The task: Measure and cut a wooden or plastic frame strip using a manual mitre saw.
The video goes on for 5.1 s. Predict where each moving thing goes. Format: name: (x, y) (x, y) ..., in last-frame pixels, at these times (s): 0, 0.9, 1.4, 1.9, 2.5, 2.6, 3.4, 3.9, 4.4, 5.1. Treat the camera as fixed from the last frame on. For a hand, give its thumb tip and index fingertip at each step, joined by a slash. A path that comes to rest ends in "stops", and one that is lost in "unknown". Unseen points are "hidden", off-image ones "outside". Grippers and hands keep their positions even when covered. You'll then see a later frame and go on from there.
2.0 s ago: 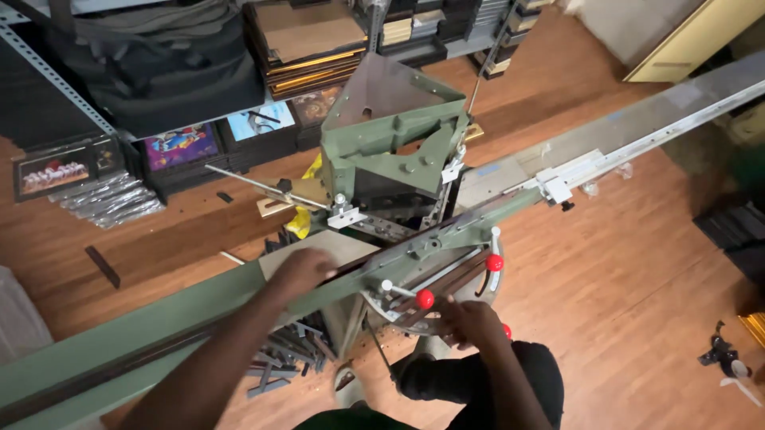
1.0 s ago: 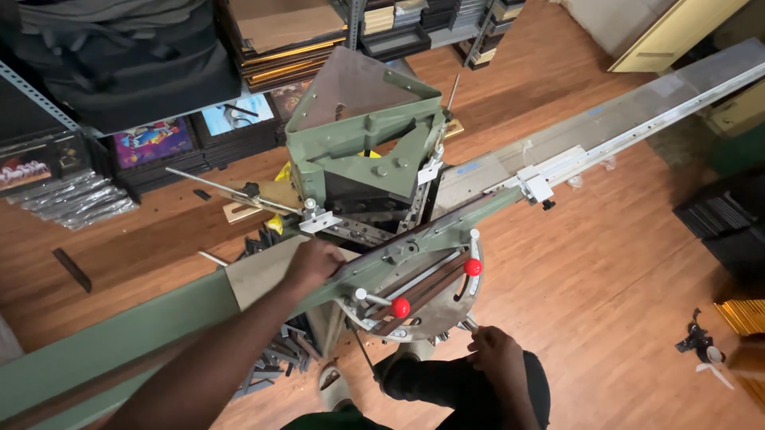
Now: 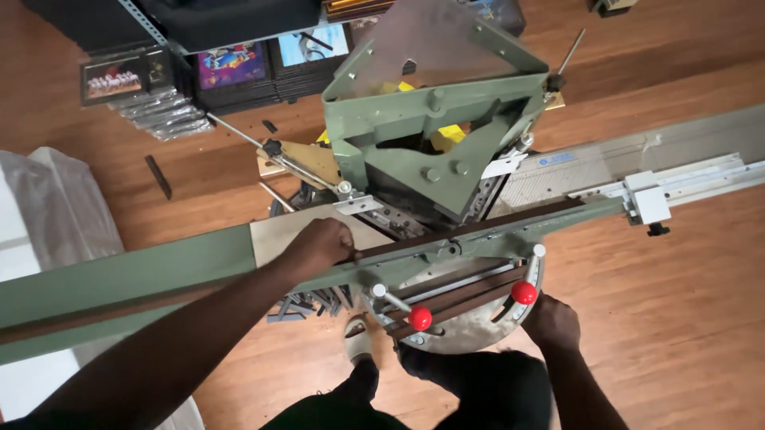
long dark brown frame strip: (299, 265) (308, 271) (297, 268) (299, 266) (267, 277) (249, 285) (196, 290) (214, 292) (234, 291) (285, 267)
short brown frame piece: hidden hidden hidden hidden (533, 213) (533, 213) (535, 213) (457, 340) (462, 319) (470, 311)
metal lever with red knob: (540, 314) (557, 299) (533, 321) (555, 286) (531, 341) (530, 346) (529, 357) (529, 357) (529, 357) (524, 336)
green triangular cutter head: (436, 134) (439, 135) (431, 130) (436, 145) (449, 130) (449, 128) (445, 120) (445, 120) (445, 120) (443, 112)
left hand: (353, 252)/(347, 253) (364, 259)/(351, 258) (360, 255)/(346, 253) (353, 247)/(346, 248) (361, 258)/(344, 251) (358, 261)/(346, 255) (307, 266)/(314, 261) (383, 243)/(392, 239) (307, 270)/(308, 265) (355, 252)/(354, 248)
right hand: (522, 305)/(534, 305) (534, 296)/(541, 288) (517, 313)/(526, 307) (535, 284)/(541, 278) (520, 324)/(526, 317) (515, 333)/(524, 324) (593, 219)/(589, 207) (455, 336)/(446, 352) (449, 322)/(442, 326) (502, 330)/(514, 323)

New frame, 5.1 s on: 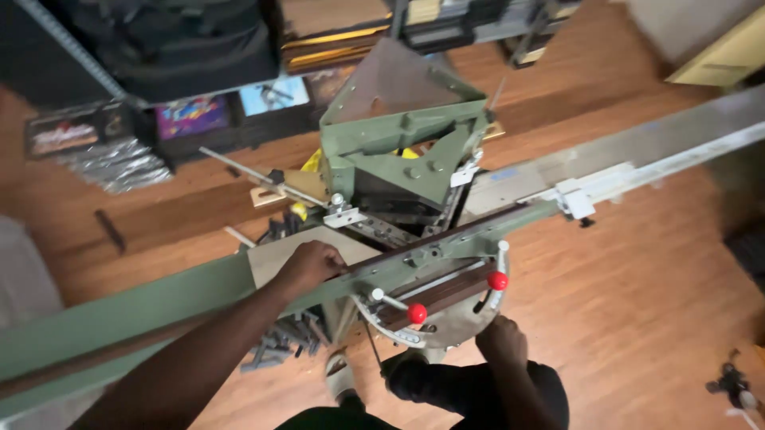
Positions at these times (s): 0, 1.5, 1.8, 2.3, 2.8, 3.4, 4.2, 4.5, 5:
long dark brown frame strip: (275, 293) (291, 298) (288, 295) (298, 292) (237, 314) (196, 327) (212, 315) (210, 319) (276, 297)
short brown frame piece: hidden hidden hidden hidden (485, 224) (494, 226) (472, 318) (454, 310) (452, 320)
metal lever with red knob: (498, 332) (521, 307) (511, 320) (518, 287) (520, 315) (518, 349) (518, 349) (518, 349) (512, 343)
green triangular cutter head: (404, 146) (409, 175) (406, 166) (407, 170) (412, 163) (408, 148) stops
left hand: (341, 272)/(339, 268) (339, 282)/(337, 278) (337, 282)/(335, 278) (337, 276)/(333, 273) (327, 281)/(331, 280) (324, 278)/(329, 275) (380, 252)/(390, 247) (314, 268)/(318, 262) (317, 277)/(320, 276)
right hand: (479, 331)/(488, 324) (500, 305)/(509, 304) (489, 319)/(501, 318) (500, 289)/(508, 286) (490, 312)/(499, 309) (537, 237)/(528, 214) (475, 324)/(466, 329) (445, 317)/(439, 322) (499, 322)/(502, 321)

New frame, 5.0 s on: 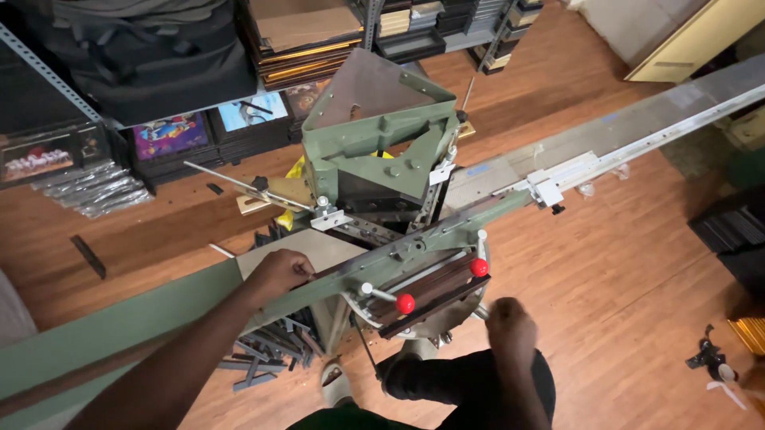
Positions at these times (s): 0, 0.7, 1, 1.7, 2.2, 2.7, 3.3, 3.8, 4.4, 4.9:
long dark brown frame strip: (269, 301) (284, 292) (287, 293) (289, 288) (288, 290) (289, 286) (234, 322) (196, 335) (170, 340) (203, 343)
short brown frame piece: hidden hidden hidden hidden hidden hidden (470, 216) (470, 216) (470, 210) (452, 333)
metal lever with red knob: (495, 320) (498, 290) (502, 289) (504, 278) (500, 291) (505, 266) (508, 297) (494, 335) stops
green triangular cutter head: (380, 149) (387, 157) (391, 161) (394, 156) (389, 153) (395, 162) (394, 162) (381, 150) stops
left hand: (308, 279)/(310, 277) (315, 281)/(312, 281) (316, 281)/(310, 280) (317, 279)/(314, 278) (316, 278)/(314, 278) (316, 276)/(311, 276) (317, 286)/(312, 283) (313, 285)/(314, 281) (273, 292)/(277, 287) (354, 267)/(364, 259)
right hand: (484, 306)/(487, 306) (481, 292)/(488, 292) (483, 291)/(488, 291) (486, 284)/(496, 282) (482, 293)/(493, 296) (488, 274)/(493, 269) (486, 297)/(496, 295) (506, 266)/(511, 263) (502, 200)/(499, 194) (451, 329)/(446, 343)

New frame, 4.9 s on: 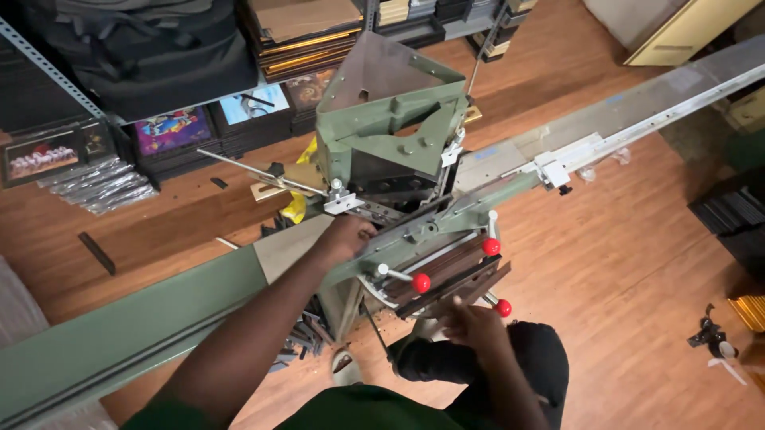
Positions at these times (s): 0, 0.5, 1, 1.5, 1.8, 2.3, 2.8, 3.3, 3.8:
long dark brown frame strip: (221, 319) (246, 308) (274, 286) (271, 287) (283, 281) (292, 270) (299, 270) (296, 273) (300, 267)
short brown frame piece: (461, 303) (450, 285) stops
metal lever with red knob: (502, 307) (502, 307) (502, 307) (502, 307) (501, 304) (494, 294) (504, 280) (503, 282) (506, 266)
green triangular cutter head: (392, 129) (392, 129) (392, 129) (392, 129) (392, 129) (391, 125) (388, 148) stops
left hand: (364, 243)/(374, 236) (300, 274)/(313, 261) (329, 256)/(334, 248) (349, 248)/(356, 243) (327, 259)/(328, 257) (347, 246)/(343, 243) (337, 252)/(336, 251) stops
right hand: (460, 300)/(455, 314) (440, 288)/(435, 303) (440, 292)/(438, 309) (444, 291)/(444, 311) (495, 293)/(489, 305) (478, 288)/(487, 287) (485, 274)/(492, 275) (486, 276)/(496, 279) (490, 266)/(495, 265)

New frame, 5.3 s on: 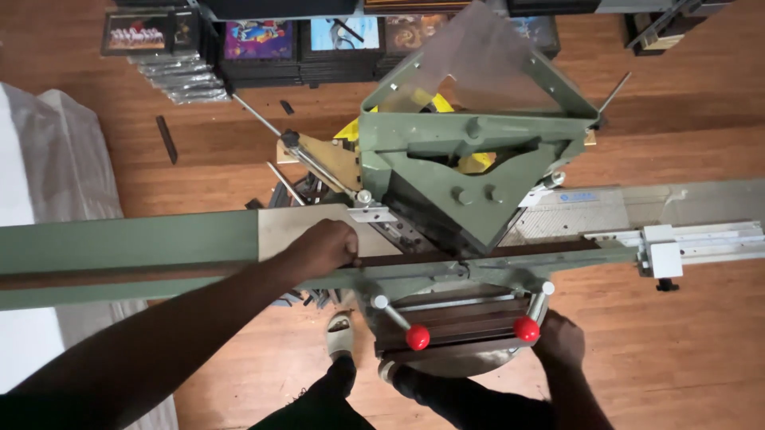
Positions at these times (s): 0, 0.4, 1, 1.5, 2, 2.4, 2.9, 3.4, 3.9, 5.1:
long dark brown frame strip: (299, 265) (297, 267) (228, 281) (202, 276) (169, 267) (205, 279) (206, 281) (273, 270) (275, 270) (278, 275)
short brown frame piece: hidden hidden (540, 264) (540, 264) (543, 242) (577, 414) (458, 365) (451, 354) stops
metal lever with red knob: (553, 333) (552, 323) (519, 385) (519, 381) (519, 381) (519, 381) (519, 381) (512, 386) (524, 358) (548, 342)
green triangular cutter head: (473, 158) (461, 163) (476, 155) (456, 141) (456, 141) (456, 141) (456, 141) (456, 141) (456, 142) (458, 155)
left hand: (350, 256)/(350, 255) (346, 253)/(345, 253) (349, 272)/(353, 267) (334, 264)/(335, 260) (300, 249)/(306, 246) (386, 258)/(398, 253) (287, 270)/(290, 266) (321, 263)/(326, 260) (323, 263)/(319, 263) (324, 270)/(319, 264)
right hand: (531, 324)/(537, 320) (529, 317)/(535, 310) (512, 363)/(515, 363) (595, 302)/(613, 281) (588, 244)/(587, 227) (545, 401)/(549, 396) (447, 336)/(435, 349) (495, 386)/(495, 387) (511, 346)/(516, 351) (526, 328)/(535, 325)

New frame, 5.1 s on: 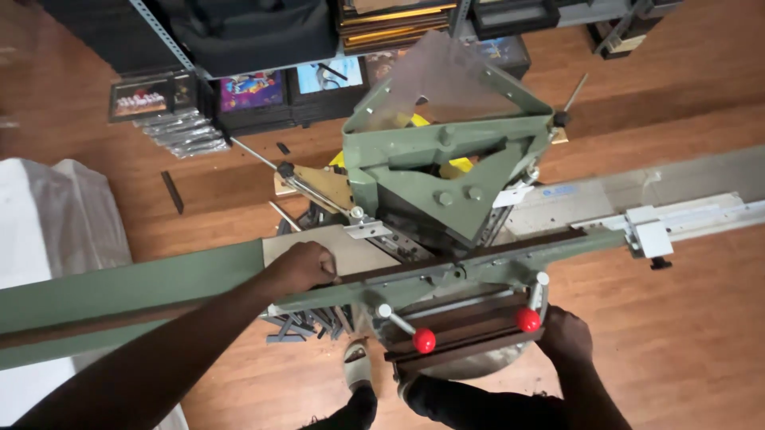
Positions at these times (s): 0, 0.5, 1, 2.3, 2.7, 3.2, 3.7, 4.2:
long dark brown frame strip: (293, 289) (291, 290) (300, 283) (199, 292) (194, 288) (212, 299) (235, 294) (301, 274)
short brown frame piece: hidden hidden hidden (514, 236) (573, 212) (469, 350) (461, 347) (457, 343)
metal lever with red knob: (559, 330) (551, 343) (559, 312) (524, 363) stops
green triangular cutter head: (447, 162) (444, 167) (447, 165) (434, 138) stops
left hand: (335, 280)/(330, 276) (336, 281)/(329, 278) (334, 276)/(329, 276) (328, 257)/(323, 258) (326, 258)/(320, 257) (375, 260)/(387, 256) (306, 279)/(312, 274) (341, 265)/(347, 258)
right hand: (536, 318)/(545, 315) (529, 325)/(539, 323) (537, 311)/(543, 306) (560, 236)/(547, 216) (565, 222)/(570, 215) (459, 360)/(453, 355) (439, 343)/(432, 355) (500, 374)/(489, 380)

